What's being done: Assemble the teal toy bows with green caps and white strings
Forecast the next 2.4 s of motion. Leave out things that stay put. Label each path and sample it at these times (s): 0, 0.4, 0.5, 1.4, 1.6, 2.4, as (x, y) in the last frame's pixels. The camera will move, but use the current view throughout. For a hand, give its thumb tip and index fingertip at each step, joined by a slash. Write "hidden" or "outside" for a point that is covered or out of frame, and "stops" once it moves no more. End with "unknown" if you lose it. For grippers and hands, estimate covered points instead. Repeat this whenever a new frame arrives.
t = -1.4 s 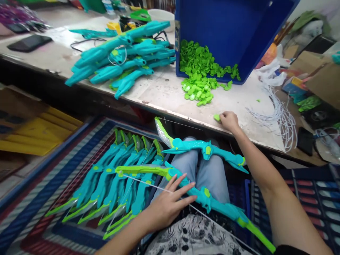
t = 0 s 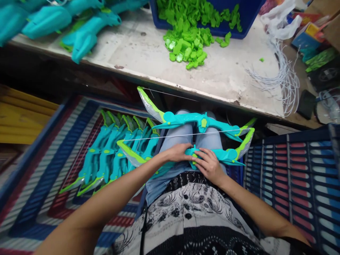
teal toy bow: (193, 157) (194, 157) (194, 156) (201, 135) (145, 157) (128, 158)
teal toy bow: (203, 123) (203, 123) (203, 123) (194, 127) (165, 147) (146, 158)
green plastic cap: (194, 157) (194, 158) (194, 159) (202, 135) (149, 156) (131, 159)
white string: (186, 135) (187, 135) (187, 134) (210, 113) (165, 127) (117, 159)
left hand: (195, 158)/(194, 149) (196, 157)/(194, 150) (195, 158)/(195, 149) (187, 127)/(192, 123) (133, 161)/(142, 148) (129, 164)/(127, 161)
right hand: (196, 164)/(192, 159) (193, 162)/(195, 148) (193, 162)/(195, 148) (204, 142)/(204, 125) (187, 150)/(182, 134) (176, 139)/(177, 134)

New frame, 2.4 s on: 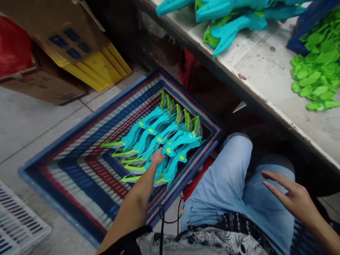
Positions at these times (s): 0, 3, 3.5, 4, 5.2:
teal toy bow: hidden outside outside (256, 167) (248, 177)
teal toy bow: hidden outside (265, 244) (232, 158) (236, 197)
right hand: (265, 183)/(260, 174) outside unknown

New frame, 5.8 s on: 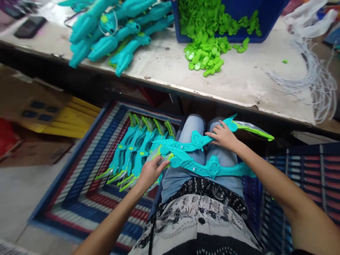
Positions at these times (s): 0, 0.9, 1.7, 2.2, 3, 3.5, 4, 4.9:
teal toy bow: (197, 140) (199, 134) (202, 132) (214, 129) stops
teal toy bow: (212, 167) (214, 171) (206, 164) (206, 164) (206, 164) (206, 164) (206, 164) (216, 166)
green plastic cap: hidden hidden (206, 70) (228, 93) (215, 127) stops
left hand: (167, 160)/(161, 166) (163, 170)/(161, 169) (201, 141)/(201, 125) (212, 137)/(213, 120) (217, 124)/(215, 126) (216, 125)/(215, 124) (214, 124)/(214, 124) (215, 165)/(213, 155)
right hand: (210, 141)/(205, 132) (170, 166)/(172, 161) (206, 72)/(203, 73) (229, 89)/(230, 86) (214, 132)/(211, 127) (211, 133)/(213, 120) (214, 141)/(214, 126) (223, 83)/(221, 78)

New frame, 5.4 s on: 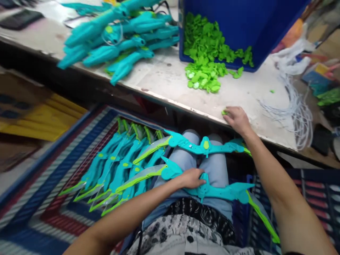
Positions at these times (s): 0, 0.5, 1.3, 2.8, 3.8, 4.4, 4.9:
teal toy bow: (202, 186) (204, 178) (204, 177) (220, 185) (201, 182) (206, 183) (203, 180)
green plastic cap: (224, 113) (208, 180) (203, 178) hidden (191, 176) (197, 178) (197, 178)
white string: hidden hidden hidden (278, 171) (309, 192) (288, 176) (240, 189)
left hand: (205, 183)/(204, 177) (206, 169)/(206, 173) (207, 174)/(206, 170) (285, 158)/(289, 164) (253, 210)/(256, 211) (256, 212)/(251, 215) unknown
right hand: (224, 114)/(223, 112) (211, 186)/(205, 182) (203, 181)/(203, 166) (296, 177)/(283, 171) (277, 221)/(272, 218) (264, 213)/(270, 206) (263, 215)/(273, 205)

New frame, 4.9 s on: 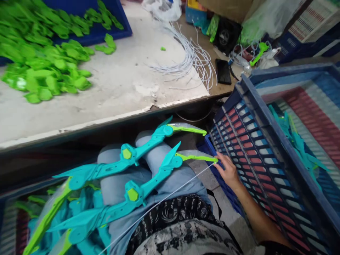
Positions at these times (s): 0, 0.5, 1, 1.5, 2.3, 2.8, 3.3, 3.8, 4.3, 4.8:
teal toy bow: (127, 155) (127, 155) (127, 155) (127, 155) (127, 153) (125, 151) (119, 154) (137, 147) (126, 157) (123, 159)
green plastic cap: (127, 153) (127, 153) (127, 153) (127, 153) (126, 151) (125, 150) (119, 152) hidden hidden hidden
white string: (192, 163) (176, 192) stops
white string: hidden hidden (201, 102) (207, 107) (205, 109) (207, 111) (178, 133) (106, 186) (75, 187) (82, 180)
right hand: (215, 163)/(216, 151) (190, 98)/(188, 93) (200, 116)/(201, 113) (206, 129)/(206, 130) (205, 131)/(203, 132) (204, 135)/(206, 124) (202, 133)/(202, 123) (117, 168)/(98, 166) (117, 163)/(106, 162) (116, 164)/(107, 161)

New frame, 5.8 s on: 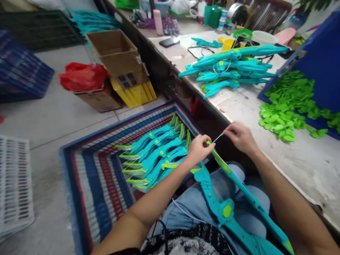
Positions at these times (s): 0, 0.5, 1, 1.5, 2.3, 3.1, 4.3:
teal toy bow: (250, 196) (250, 194) (255, 202) (261, 202) (263, 200) (256, 193) (256, 193)
teal toy bow: (226, 211) (226, 211) (226, 211) (226, 211) (226, 211) (224, 217) (233, 217)
white string: (194, 217) (194, 217) (194, 217) (194, 217) (194, 217) (220, 235) (223, 218)
white string: (247, 193) (249, 195) (264, 196) (293, 212) (292, 208) (290, 204) (290, 204)
left hand: (215, 144)/(212, 144) (216, 137)/(216, 139) (219, 136)/(219, 139) (219, 136)/(221, 136) (222, 139)/(221, 142) (177, 201)/(176, 201) (183, 153)/(183, 154)
right hand: (229, 128)/(231, 131) (214, 147)/(213, 149) (220, 137)/(217, 135) (222, 136)/(218, 135) (229, 137)/(225, 141) (188, 168)/(187, 162) (190, 171)/(187, 160)

